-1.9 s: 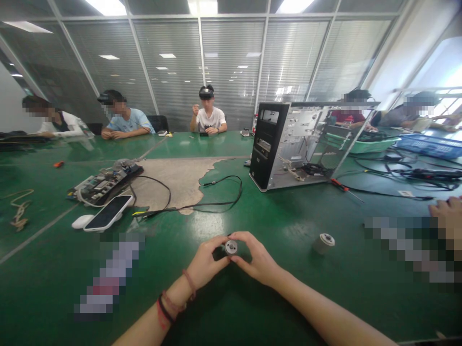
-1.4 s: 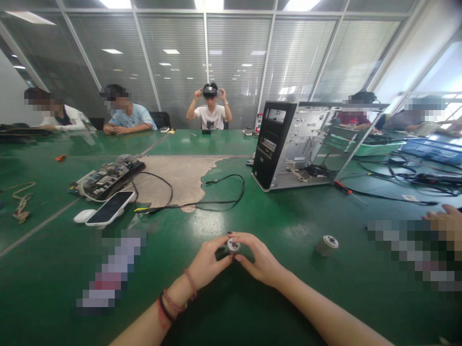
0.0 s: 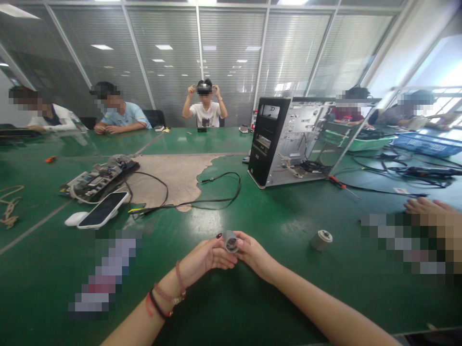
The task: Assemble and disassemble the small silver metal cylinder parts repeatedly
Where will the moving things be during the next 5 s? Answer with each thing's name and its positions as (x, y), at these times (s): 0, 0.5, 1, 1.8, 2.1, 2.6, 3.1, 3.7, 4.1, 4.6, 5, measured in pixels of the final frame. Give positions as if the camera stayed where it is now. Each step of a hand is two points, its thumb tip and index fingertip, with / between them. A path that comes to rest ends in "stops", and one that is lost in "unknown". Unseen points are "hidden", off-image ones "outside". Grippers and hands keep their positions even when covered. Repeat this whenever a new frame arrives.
silver metal cylinder: (230, 242) (236, 236) (242, 228) (231, 239) (227, 248) (225, 247) (230, 244) (231, 247) (231, 247) (227, 243) (225, 241)
left hand: (222, 238)/(233, 253) (226, 241)/(236, 254) (229, 245)/(234, 259) (226, 238)/(233, 252) (231, 251)/(234, 247) (229, 256)/(230, 243) (231, 252)/(234, 241) (230, 253)/(236, 242) (230, 252)/(237, 244) (228, 251)/(233, 238) (226, 249)/(231, 239)
right hand: (237, 241)/(229, 237) (242, 231)/(227, 239) (247, 227)/(236, 227) (235, 253)/(236, 231) (229, 270)/(230, 235) (231, 267)/(226, 236) (237, 252)/(230, 243) (236, 254)/(232, 246) (237, 251)/(233, 249) (241, 240)/(238, 238) (240, 250)/(236, 246)

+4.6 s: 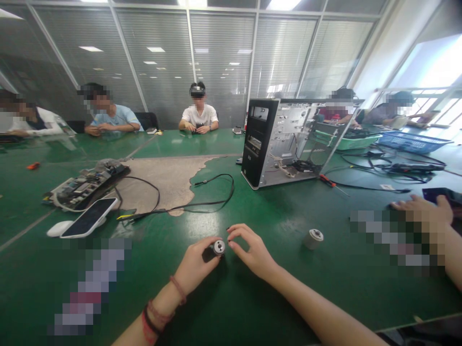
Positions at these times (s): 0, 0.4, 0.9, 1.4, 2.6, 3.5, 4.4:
silver metal cylinder: (218, 248) (216, 246) (215, 247) (217, 248) (263, 207) (293, 215) (293, 215)
left hand: (219, 255)/(225, 242) (217, 254)/(222, 243) (213, 256)/(220, 242) (207, 254)/(212, 247) (208, 249)/(212, 252) (209, 249)/(213, 251) (206, 253)/(211, 255)
right hand: (232, 244)/(229, 242) (232, 254)/(229, 250) (233, 257)/(227, 247) (223, 261)/(220, 242) (260, 209)/(266, 203) (258, 215)/(257, 211) (273, 212)/(271, 210)

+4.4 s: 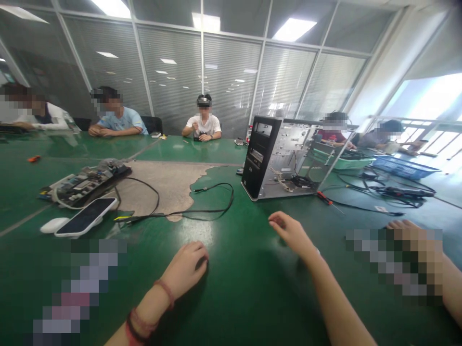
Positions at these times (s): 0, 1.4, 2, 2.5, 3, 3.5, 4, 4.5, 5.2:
silver metal cylinder: (312, 255) (312, 255) (310, 256) (303, 255) (232, 256) (227, 252) (230, 250) (228, 252) (222, 264)
left hand: (204, 262)/(209, 265) (206, 264)/(210, 265) (206, 265)/(210, 265) (206, 266)/(210, 265) (205, 259)/(209, 263) (208, 258)/(214, 259) (209, 258)/(214, 262) (211, 258)/(214, 261) (224, 271)/(220, 260)
right hand: (273, 225)/(271, 223) (327, 246)/(323, 240) (308, 257)/(313, 241) (305, 259)/(310, 244) (235, 252)/(237, 241) (230, 243)/(224, 249) (232, 242)/(225, 248) (231, 242)/(226, 249) (221, 263)/(223, 248)

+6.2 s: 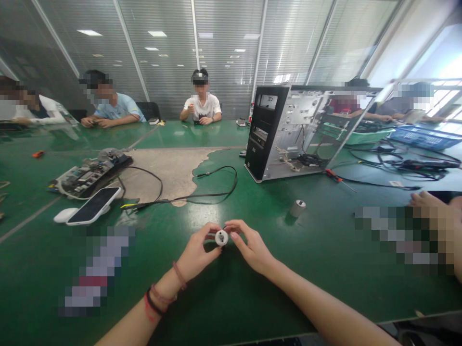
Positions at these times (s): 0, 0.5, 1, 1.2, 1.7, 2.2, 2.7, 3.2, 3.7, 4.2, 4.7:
left hand: (222, 247)/(224, 235) (217, 244)/(222, 232) (217, 247)/(221, 235) (219, 249)/(223, 236) (220, 252)/(226, 239) (220, 252)/(225, 238) (220, 252)/(224, 239) (212, 250)/(223, 233) (209, 251)/(222, 234) (208, 244)/(220, 238) (209, 243)/(220, 240)
right hand: (232, 234)/(225, 226) (233, 234)/(226, 228) (233, 236)/(226, 230) (231, 239)/(225, 233) (232, 238)/(226, 234) (229, 240)/(224, 238) (233, 232)/(231, 231) (238, 240)/(237, 238) (240, 230)/(238, 232) (227, 257)/(221, 238) (227, 258)/(223, 241)

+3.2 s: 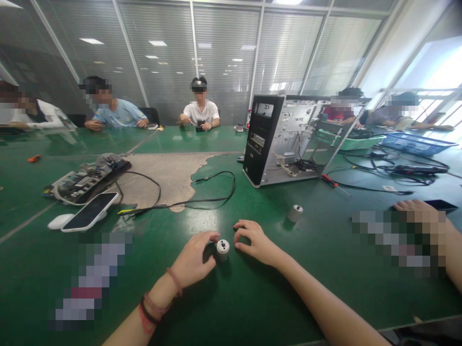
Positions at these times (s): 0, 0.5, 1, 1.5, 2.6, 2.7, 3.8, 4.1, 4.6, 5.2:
silver metal cylinder: (222, 250) (221, 250) (222, 249) (223, 251) (284, 227) (293, 229) (313, 239) stops
tiny metal insert: hidden (236, 248) (236, 248) (236, 248) (236, 248) (236, 248) (236, 248) (252, 244) (282, 238) (319, 230)
left hand: (211, 257)/(222, 240) (208, 258)/(221, 240) (207, 250)/(219, 244) (208, 249)/(219, 247) (209, 248)/(218, 247) (209, 248)/(219, 246) (204, 244)/(212, 241) stops
right hand: (237, 246)/(236, 244) (239, 236)/(237, 237) (226, 264)/(220, 244) (226, 265)/(222, 247) (283, 234)/(285, 222) (292, 235)/(293, 225) (244, 253)/(238, 245) (236, 252)/(232, 251) (260, 238)/(256, 239) (322, 234)/(320, 230)

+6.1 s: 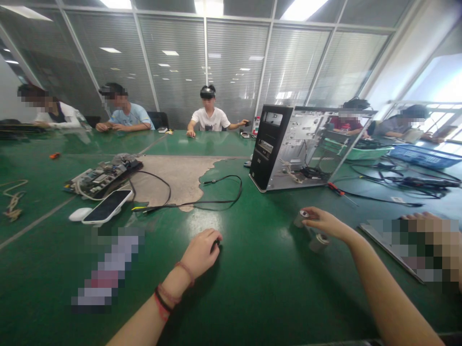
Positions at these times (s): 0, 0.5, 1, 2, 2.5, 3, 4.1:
silver metal cylinder: (301, 218) (306, 205) (257, 219) (242, 243) (241, 239) (241, 239) (239, 243)
right hand: (304, 219)/(300, 212) (304, 207)/(302, 199) (260, 221)/(263, 206) (242, 232)/(238, 236) (243, 230)/(238, 236) (242, 229)/(237, 237) (242, 235)/(242, 232)

